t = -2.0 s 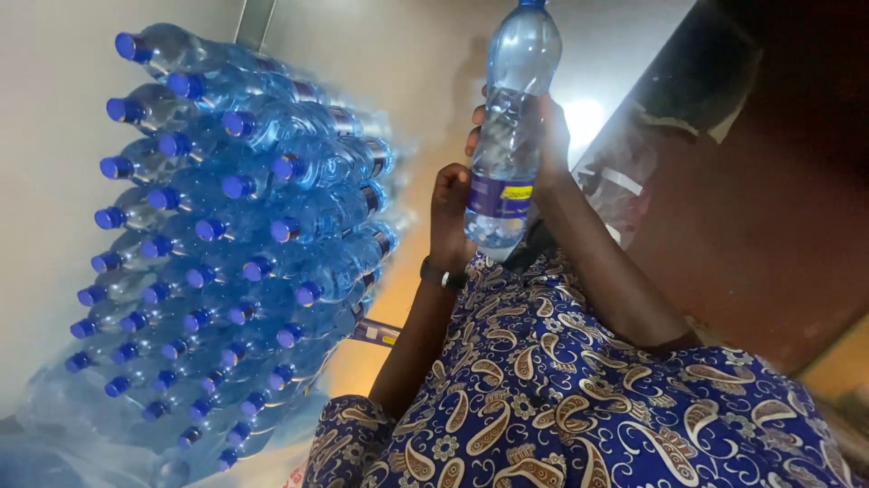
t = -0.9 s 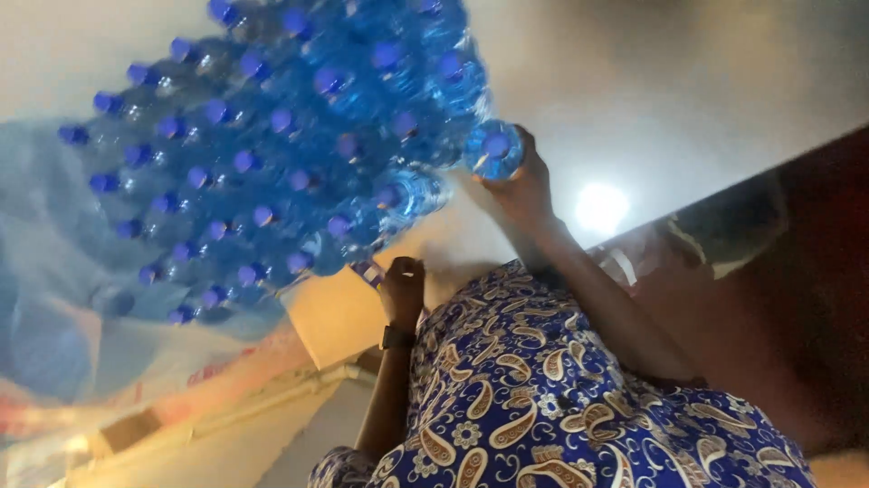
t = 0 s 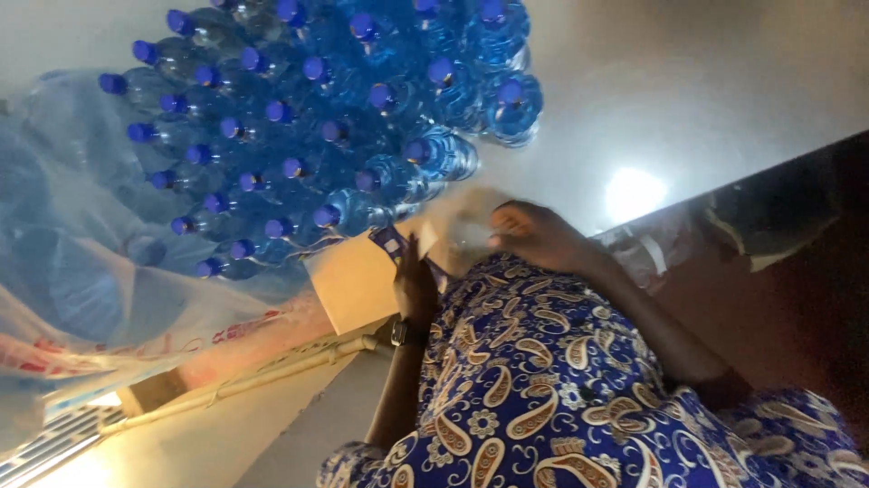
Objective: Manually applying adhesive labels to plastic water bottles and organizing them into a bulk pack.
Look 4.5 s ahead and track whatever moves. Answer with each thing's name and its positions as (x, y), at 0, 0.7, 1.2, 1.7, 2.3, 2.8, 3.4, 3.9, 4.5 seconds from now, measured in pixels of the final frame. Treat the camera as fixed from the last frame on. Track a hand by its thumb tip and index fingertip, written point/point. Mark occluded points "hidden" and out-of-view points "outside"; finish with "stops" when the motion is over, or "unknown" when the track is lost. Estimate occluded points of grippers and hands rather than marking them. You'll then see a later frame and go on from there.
purple adhesive label: (425, 255) (610, 175) (591, 234) (627, 226) (684, 213) (666, 219) (664, 200) (680, 111) (737, 86)
white label backing paper: hidden hidden (619, 190) (818, 220) (753, 217) (694, 215) (694, 215) (702, 244) (708, 263)
left hand: (420, 262)/(416, 238) (607, 184)/(607, 176) (592, 159)/(585, 162) (582, 128)/(607, 103) (702, 209)/(704, 207) (686, 188)/(703, 184) (707, 189)/(709, 184) (591, 64)/(592, 67) (676, 138)/(669, 119)
right hand: (487, 240)/(492, 219) (597, 190)/(601, 208) (635, 200)/(628, 204) (809, 250)/(822, 228) (715, 221)/(715, 197) (722, 226)/(785, 190) (729, 205)/(780, 183) unknown

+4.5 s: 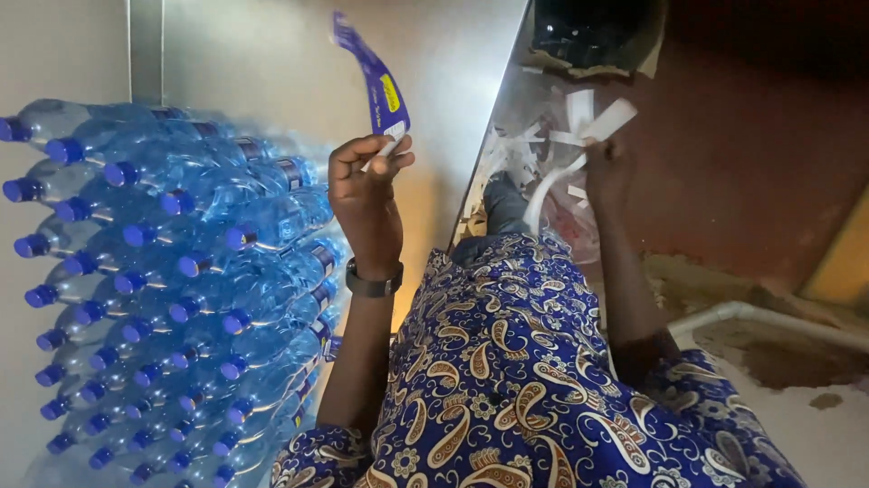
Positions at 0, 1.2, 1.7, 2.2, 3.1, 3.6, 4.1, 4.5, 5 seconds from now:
clear water bottle with blue cap: hidden hidden (341, 121) (378, 86) (392, 85) (384, 106) (395, 142) (390, 135) (332, 117)
purple adhesive label: (382, 88) (573, 88) (443, 171) (408, 175) (413, 182) (406, 190) (409, 204) (420, 197) (437, 189)
right hand: (590, 144)/(590, 157) (648, 99)/(657, 96) (498, 150)/(500, 145) (452, 148)/(454, 145) (457, 163)/(470, 150) (441, 153)/(436, 161) (443, 199)/(435, 176) (413, 129)/(426, 125) (458, 84)/(394, 88)

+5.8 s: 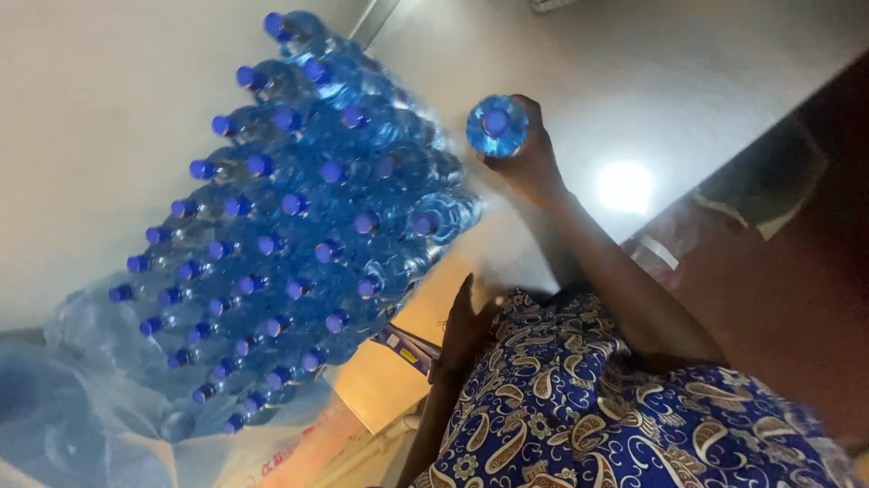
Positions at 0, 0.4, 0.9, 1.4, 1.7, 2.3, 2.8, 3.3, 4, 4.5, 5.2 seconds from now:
clear water bottle with blue cap: (497, 127) (527, 114) (433, 168) stops
purple adhesive label: hidden hidden (393, 331) (484, 265) (526, 242) (507, 276) (541, 273) (583, 269) (487, 141) (559, 156) (607, 178)
white label backing paper: hidden hidden hidden hidden hidden (528, 250) (616, 255) (681, 276) (766, 302) (713, 281) hidden
left hand: (503, 296)/(470, 272) (381, 331)/(362, 342) (383, 330)/(380, 326) (489, 274)/(483, 242) (531, 261)/(519, 231) (485, 220)/(485, 222) (478, 230)/(476, 199) (586, 266)/(585, 253) (491, 196)/(487, 183) (527, 191)/(524, 181) (621, 253)/(653, 204)
right hand: (483, 154)/(513, 98) (485, 158)/(507, 103) (524, 210)/(546, 181) (492, 243)/(497, 245) (525, 249)/(526, 253) (542, 259)/(544, 270) (652, 259)/(653, 257) (614, 278)/(598, 271) (792, 311)/(767, 284) (720, 290)/(707, 292) (638, 229)/(646, 214)

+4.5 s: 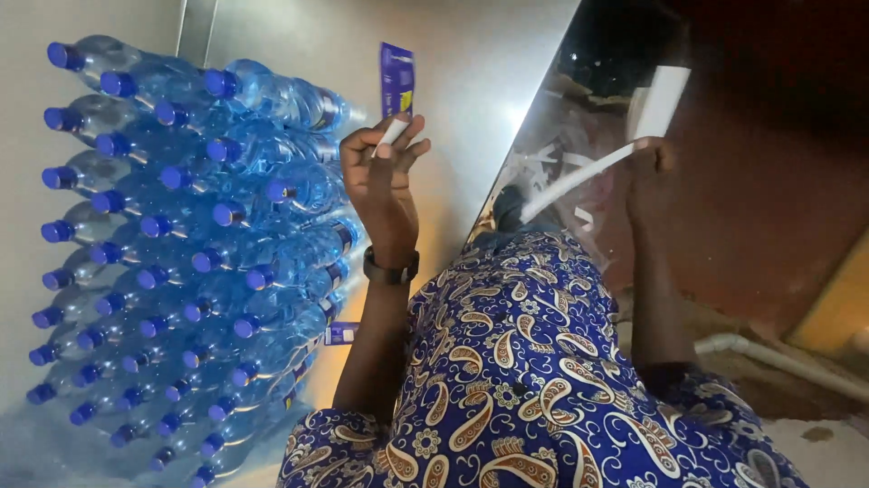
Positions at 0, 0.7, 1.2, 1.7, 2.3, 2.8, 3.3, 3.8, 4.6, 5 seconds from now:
clear water bottle with blue cap: hidden hidden hidden outside (427, 94) (426, 95) (424, 97) (420, 100) (402, 121) (404, 115)
purple adhesive label: (396, 88) (470, 88) (653, 39) (529, 90) (433, 145) (422, 160) (419, 160) (411, 159) (399, 172) (400, 169)
left hand: (383, 143)/(378, 133) (524, 159)/(527, 93) outside outside (429, 151)/(400, 117) (395, 150)/(385, 148) (391, 153)/(381, 149) (387, 146)/(387, 149) (389, 176)/(385, 167) (384, 151)/(381, 160)
right hand: (641, 148)/(631, 156) (529, 126)/(530, 107) (721, 99)/(727, 98) (614, 101)/(616, 101) (488, 127)/(489, 136) (471, 131)/(474, 143) (464, 128)/(470, 144) (458, 134)/(455, 140) (442, 181)/(438, 152) (383, 102)/(394, 89)

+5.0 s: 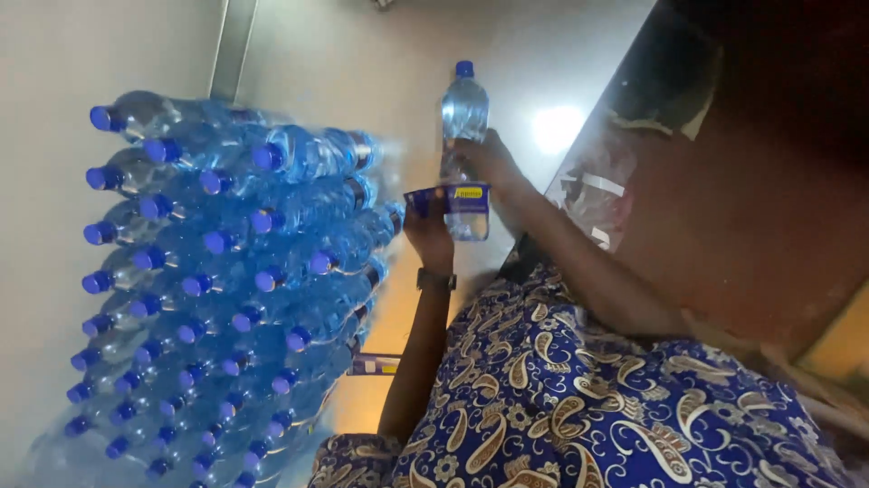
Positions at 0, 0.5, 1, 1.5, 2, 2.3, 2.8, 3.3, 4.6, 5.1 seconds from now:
clear water bottle with blue cap: (466, 152) (508, 151) (501, 141) (373, 176) (368, 182) stops
purple adhesive label: (455, 199) (502, 220) (487, 225) hidden hidden hidden hidden hidden hidden hidden
purple adhesive label: hidden hidden hidden hidden (407, 357) (407, 338) (427, 268) (445, 304) (449, 255) (363, 286)
left hand: (444, 183)/(439, 190) (467, 198)/(460, 199) (518, 230)/(443, 177) (392, 347)/(382, 358) (385, 362)/(384, 362) (409, 339)/(404, 332) (440, 273)/(425, 251) (426, 279)/(407, 253) (453, 270)/(439, 257) (280, 313)/(288, 304)
right hand: (448, 139)/(457, 128) (536, 125)/(471, 113) (503, 168)/(484, 125) (379, 205)/(380, 141) (431, 186)/(435, 143) (435, 309)/(430, 287) (435, 268)/(427, 258) (456, 266)/(455, 264) (457, 263)/(459, 262) (622, 155)/(634, 149)

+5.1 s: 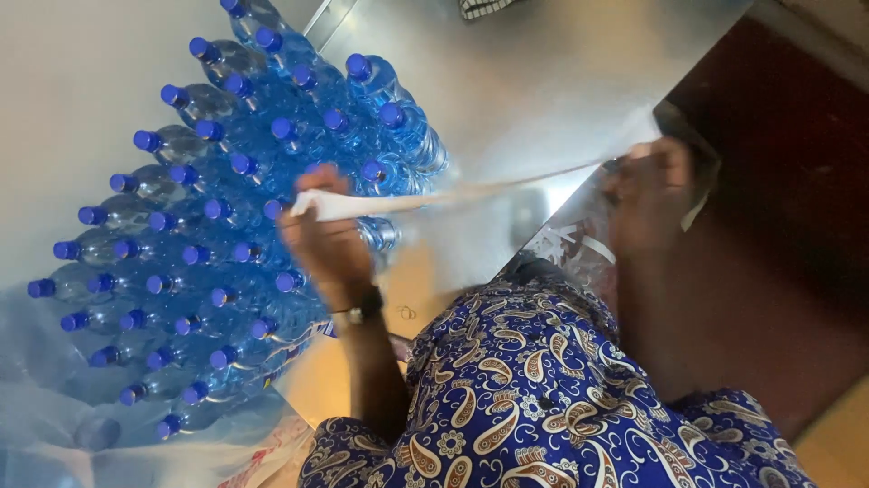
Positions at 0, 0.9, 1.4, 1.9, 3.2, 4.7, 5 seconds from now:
purple adhesive label: (394, 203) (483, 175) (470, 105) (552, 82) (649, 243) (491, 209) (489, 205)
white label backing paper: (604, 152) (717, 205) (780, 235) (614, 210) hidden hidden hidden
left hand: (315, 198)/(324, 194) (534, 199)/(548, 195) (383, 132)/(390, 120) (488, 134)/(491, 125) (584, 21)/outside (481, 194)/(473, 192) (477, 195)/(467, 196)
right hand: (639, 154)/(649, 153) (559, 201)/(555, 188) outside (632, 218)/(632, 219) (683, 247)/(705, 247) (535, 212)/(545, 201) (533, 209)/(541, 201)

